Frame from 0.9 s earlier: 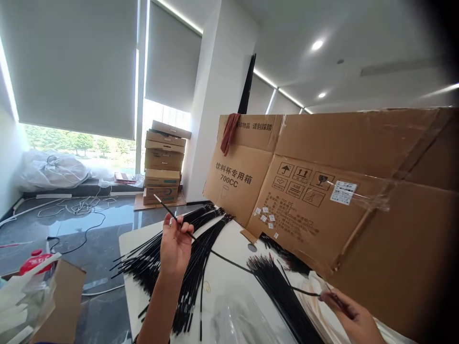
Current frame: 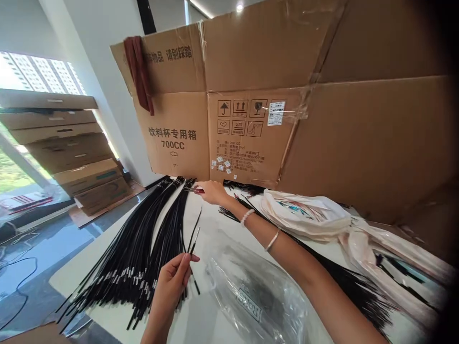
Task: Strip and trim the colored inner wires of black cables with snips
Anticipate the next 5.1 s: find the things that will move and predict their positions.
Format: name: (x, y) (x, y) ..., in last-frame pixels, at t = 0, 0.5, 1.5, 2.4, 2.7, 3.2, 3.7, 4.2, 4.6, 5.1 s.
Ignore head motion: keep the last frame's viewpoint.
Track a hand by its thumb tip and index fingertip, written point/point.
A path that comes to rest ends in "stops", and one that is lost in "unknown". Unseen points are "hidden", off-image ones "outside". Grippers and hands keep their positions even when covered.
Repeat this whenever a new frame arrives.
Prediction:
black cable with colored inner wires: (191, 247) (215, 259) (247, 269) (239, 269) (242, 271) (242, 274) (242, 277) (243, 280) (247, 279) (238, 289)
red-handled thread snips: hidden (247, 233) (296, 262) (278, 272) (266, 272) (264, 271) (264, 274) (266, 277) (275, 287) (255, 286)
left hand: (192, 253)/(198, 264) (214, 260)/(216, 276) (243, 272)/(247, 281) (243, 268)/(243, 292) (245, 269)/(243, 298) (243, 274)/(241, 302) (241, 278)/(243, 297) (239, 282)/(246, 287) (240, 281)/(244, 283) (233, 288)/(228, 295)
right hand: (195, 193)/(197, 189) (231, 234)/(227, 237) (267, 258)/(267, 262) (272, 277)/(274, 261) (263, 279)/(265, 263) (262, 279)/(260, 264) (265, 281)/(264, 270) (267, 283)/(267, 273) (267, 282)/(272, 294) (248, 284)/(258, 297)

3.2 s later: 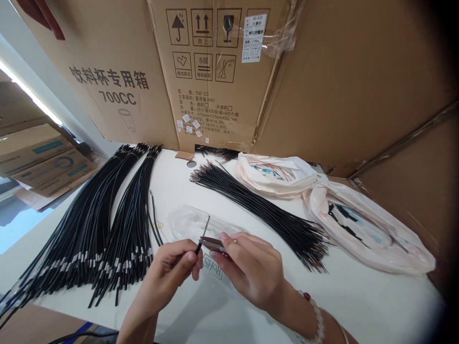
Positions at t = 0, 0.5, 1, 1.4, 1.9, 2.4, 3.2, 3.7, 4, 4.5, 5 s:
black cable with colored inner wires: (199, 247) (198, 251) (198, 254) (207, 248) (204, 253) (193, 241) (182, 257) (180, 272) (181, 273) (181, 276) (187, 271)
red-handled thread snips: (218, 246) (218, 248) (220, 252) (234, 254) (220, 249) (229, 245) (206, 259) (199, 265) (200, 267) stops
left hand: (197, 250)/(198, 273) (196, 253)/(198, 270) (194, 257)/(201, 261) (199, 252)/(204, 253) (197, 254)/(194, 260) (191, 244)/(191, 257) (178, 258)/(179, 280) (180, 269)/(173, 297) (182, 269)/(173, 299) (181, 272)/(174, 301) unknown
right hand: (216, 254)/(214, 239) (218, 256)/(218, 244) (220, 258)/(221, 247) (225, 251)/(230, 260) (214, 247)/(222, 257) (224, 244)/(229, 250) (202, 259)/(207, 254) (196, 267)/(203, 262) (196, 271)/(205, 265) (200, 265)/(206, 266) (202, 265)/(208, 265)

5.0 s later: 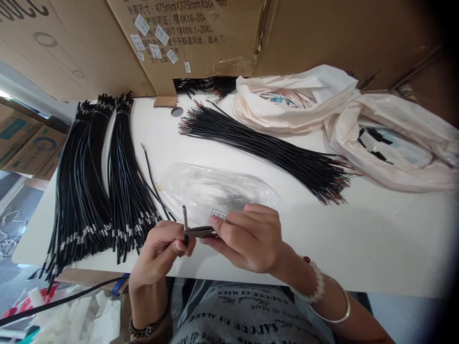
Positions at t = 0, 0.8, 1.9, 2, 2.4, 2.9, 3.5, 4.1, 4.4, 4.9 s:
black cable with colored inner wires: (191, 232) (200, 222) (143, 229) (143, 230) (145, 228) (147, 221) (151, 220) (150, 223) (150, 231) (145, 238)
red-handled thread snips: (205, 232) (227, 218) (236, 205) (230, 209) (221, 208) (219, 212) (214, 216) (214, 216) (229, 209) (238, 204)
right hand: (205, 227)/(213, 225) (215, 220)/(230, 223) (225, 203)/(236, 208) (221, 207)/(231, 211) (218, 212)/(226, 210) (216, 216)/(223, 212) (212, 221)/(221, 215) (213, 220)/(222, 218) (221, 207)/(230, 218) (223, 205)/(236, 204)

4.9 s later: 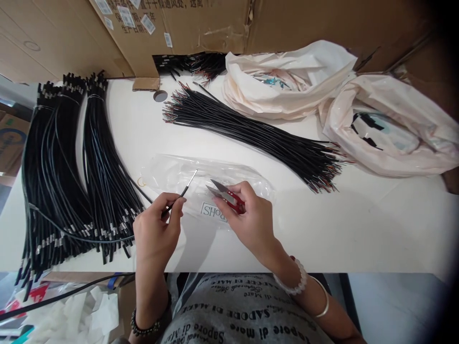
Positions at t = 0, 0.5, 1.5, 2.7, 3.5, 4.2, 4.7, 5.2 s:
black cable with colored inner wires: (128, 239) (128, 236) (132, 236) (125, 240) (125, 240) (126, 238) (129, 232) (124, 222)
red-handled thread snips: (228, 197) (226, 198) (226, 188) (230, 196) (230, 195) (226, 200) (214, 192) (232, 179)
left hand: (181, 199)/(182, 204) (180, 200)/(187, 196) (196, 208)/(201, 205) (195, 203)/(197, 197) (196, 202)/(198, 197) (198, 202)/(200, 198) (195, 197)/(195, 202) (200, 200)/(199, 200)
right hand: (213, 198)/(227, 196) (212, 202)/(227, 198) (206, 196)/(210, 199) (220, 201)/(222, 181) (223, 201)/(224, 182) (219, 204)/(222, 185) (218, 198)/(215, 183) (214, 186)/(223, 180)

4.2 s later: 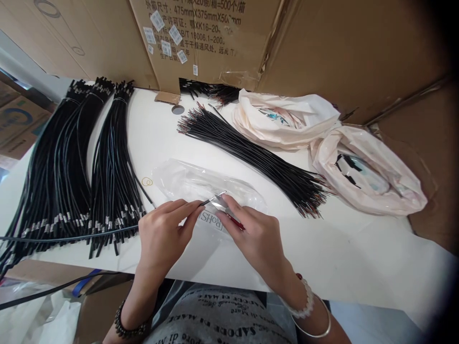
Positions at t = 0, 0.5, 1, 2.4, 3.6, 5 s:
black cable with colored inner wires: (131, 228) (132, 224) (130, 214) (113, 220) (115, 215) (124, 212)
red-handled thread snips: (226, 208) (215, 200) (234, 190) (233, 188) (228, 191) (239, 171)
left hand: (200, 206)/(201, 204) (198, 202)/(196, 207) (201, 206)/(200, 206) (191, 201)/(198, 195) (199, 205)/(205, 199) (194, 193)/(194, 193)
right hand: (220, 210)/(223, 195) (218, 205)/(217, 192) (217, 195)/(225, 191) (217, 193)/(222, 211) (234, 194)/(219, 188) (218, 172)/(219, 175)

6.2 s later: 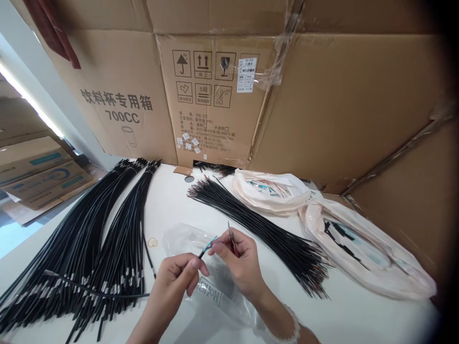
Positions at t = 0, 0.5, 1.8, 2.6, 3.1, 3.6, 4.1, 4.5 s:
black cable with colored inner wires: (142, 295) (148, 293) (142, 270) (141, 294) (146, 296) (152, 271) (152, 280) (153, 287)
red-handled thread snips: (232, 241) (227, 239) (269, 256) (257, 251) (255, 246) (216, 295) outside (278, 284)
left hand: (200, 255)/(204, 277) (195, 262)/(206, 274) (211, 247)/(216, 241) (200, 255)/(210, 270) (213, 269)/(213, 289) (207, 247)/(211, 249) (205, 253)/(211, 261) (213, 262)/(220, 275)
right hand: (210, 240)/(215, 248) (215, 245)/(214, 257) (242, 245)/(251, 266) (231, 246)/(228, 256) (226, 247)/(237, 257) (228, 271)/(214, 265) (226, 314)/(208, 301) (242, 266)/(238, 269)

